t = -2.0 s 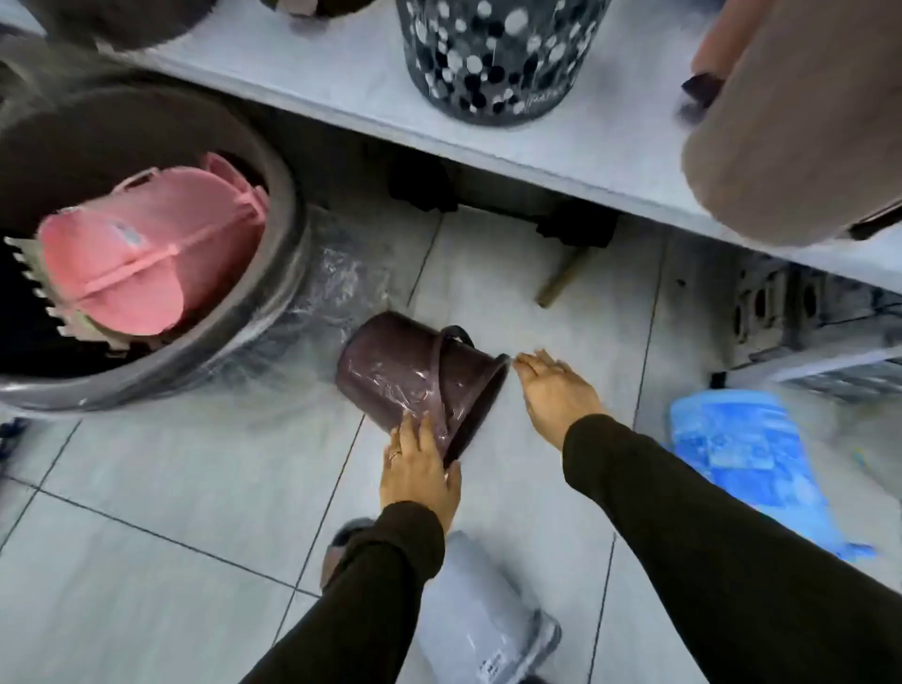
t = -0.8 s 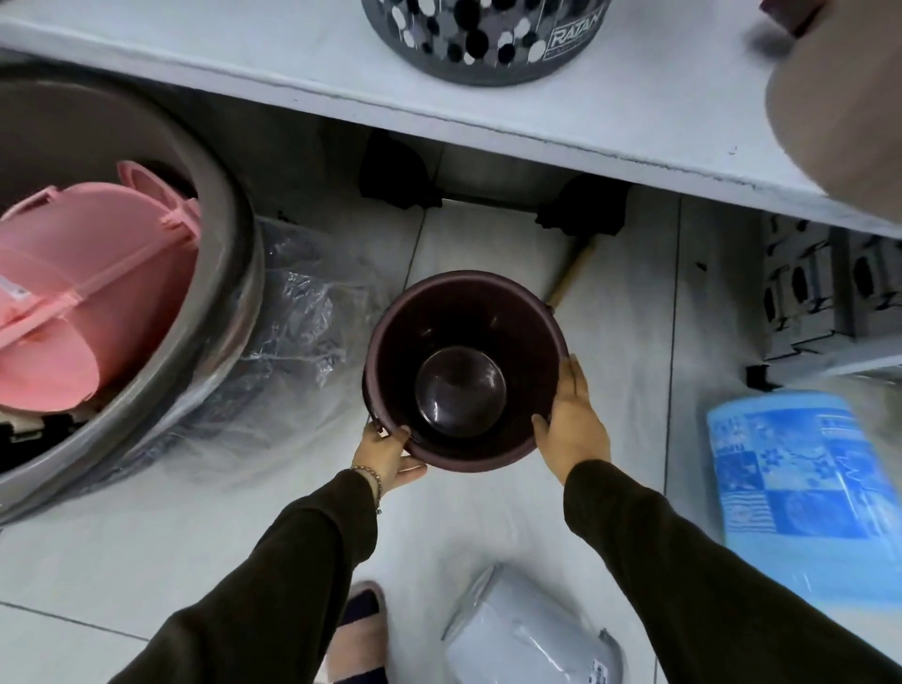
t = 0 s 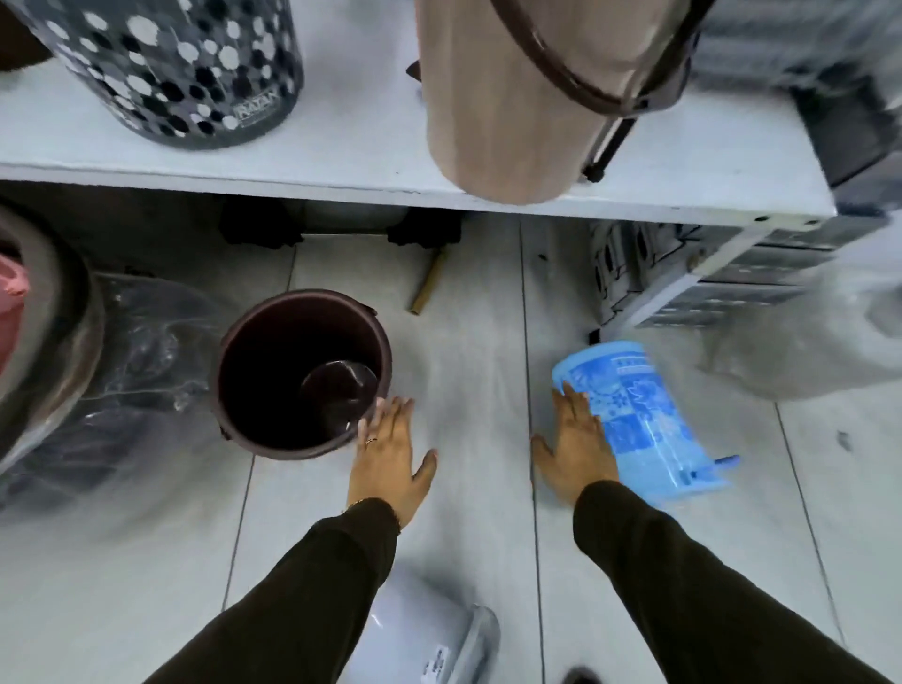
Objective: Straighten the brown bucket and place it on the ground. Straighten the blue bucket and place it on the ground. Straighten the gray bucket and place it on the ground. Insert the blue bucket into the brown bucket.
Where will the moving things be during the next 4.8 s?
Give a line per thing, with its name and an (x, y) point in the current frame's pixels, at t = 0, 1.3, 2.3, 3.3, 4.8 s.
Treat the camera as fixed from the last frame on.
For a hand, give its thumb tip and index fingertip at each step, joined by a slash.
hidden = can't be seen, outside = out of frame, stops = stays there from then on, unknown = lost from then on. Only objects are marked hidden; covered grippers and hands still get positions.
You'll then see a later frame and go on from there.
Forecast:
blue bucket: (641, 420) (637, 407) (649, 404) (649, 404) (655, 450)
gray bucket: (420, 635) (420, 635) (420, 635) (432, 605) (416, 604)
left hand: (431, 443)/(406, 393) (611, 434)/(595, 432) (490, 663)/(446, 609) outside/(395, 679) (595, 458)/(579, 447)
right hand: (538, 431)/(560, 384) (733, 462)/(759, 422) (623, 619)/(622, 561) (497, 607)/(496, 584) (735, 503)/(731, 477)

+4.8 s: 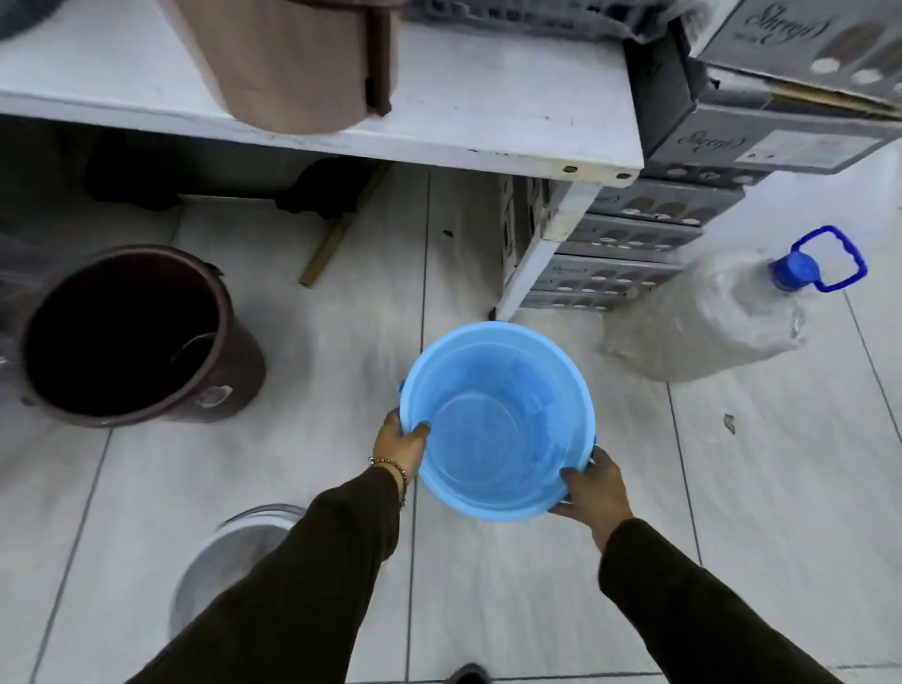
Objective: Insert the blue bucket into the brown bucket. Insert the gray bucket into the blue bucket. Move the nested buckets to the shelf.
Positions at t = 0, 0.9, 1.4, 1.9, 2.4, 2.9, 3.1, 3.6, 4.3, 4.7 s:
brown bucket: (141, 340) (141, 340) (141, 340) (141, 340) (141, 340) (141, 340) (141, 340) (141, 340) (24, 372) (4, 376)
blue bucket: (496, 420) outside (10, 357) outside outside outside outside outside (67, 365) (43, 408)
gray bucket: (233, 564) (233, 564) (233, 564) (233, 564) (274, 588) (255, 505) (158, 389) (57, 351) (131, 377) (121, 417)
left hand: (425, 426)/(419, 416) outside outside outside (199, 667)/(188, 642) (152, 596)/(147, 551) (10, 520)/(12, 471) outside (14, 417)/outside outside
right hand: (562, 472)/(567, 448) (50, 318)/(78, 264) (102, 403)/(109, 355) (141, 523)/(201, 453) (287, 673)/(341, 645) (267, 599)/(291, 560) (157, 503)/(227, 443) (71, 402)/(121, 361) (158, 408)/(190, 387) (161, 461)/(193, 439)

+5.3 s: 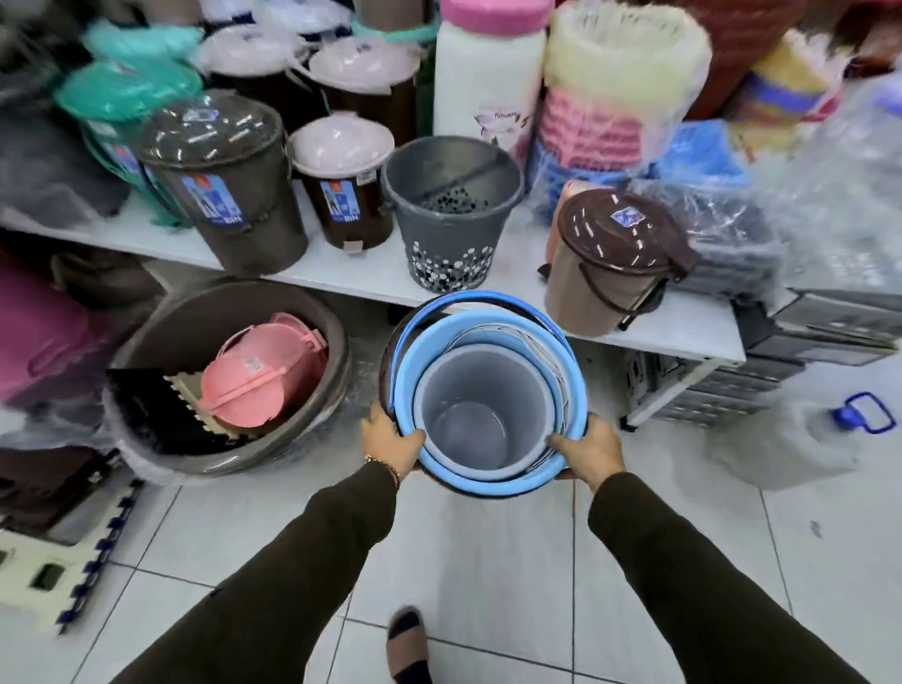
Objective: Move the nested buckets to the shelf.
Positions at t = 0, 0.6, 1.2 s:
brown bucket: (390, 369) (320, 135) outside
blue bucket: (489, 398) (515, 169) outside
gray bucket: (483, 410) (499, 235) (474, 53)
left hand: (424, 432)/(395, 401) (389, 243)/(349, 192) (384, 26)/(366, 4)
right hand: (552, 440)/(564, 424) (617, 245)/(637, 235) (541, 40)/(558, 42)

